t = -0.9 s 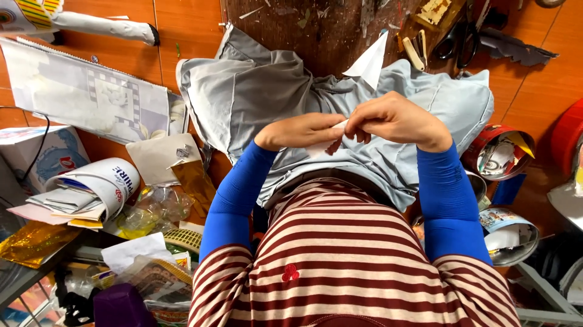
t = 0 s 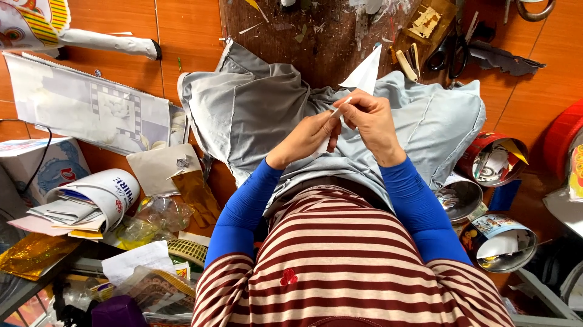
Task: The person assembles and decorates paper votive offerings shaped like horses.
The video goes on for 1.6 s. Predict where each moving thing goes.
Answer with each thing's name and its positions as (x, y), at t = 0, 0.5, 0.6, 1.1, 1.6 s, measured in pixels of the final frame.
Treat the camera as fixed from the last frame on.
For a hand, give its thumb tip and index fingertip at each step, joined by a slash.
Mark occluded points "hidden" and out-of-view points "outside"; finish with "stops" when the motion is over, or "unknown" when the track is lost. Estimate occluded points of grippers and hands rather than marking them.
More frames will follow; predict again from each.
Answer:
small folded white paper piece: (335, 114) (329, 127) (331, 124) (340, 118) (350, 111)
left hand: (337, 118)/(338, 134) (333, 122)/(334, 137) (333, 117)/(336, 133) (335, 116)/(348, 125) (341, 117)/(342, 84)
right hand: (342, 105)/(337, 107) (383, 81)/(375, 89) (361, 100)/(357, 100) (351, 88)/(352, 96) (365, 77)/(369, 90)

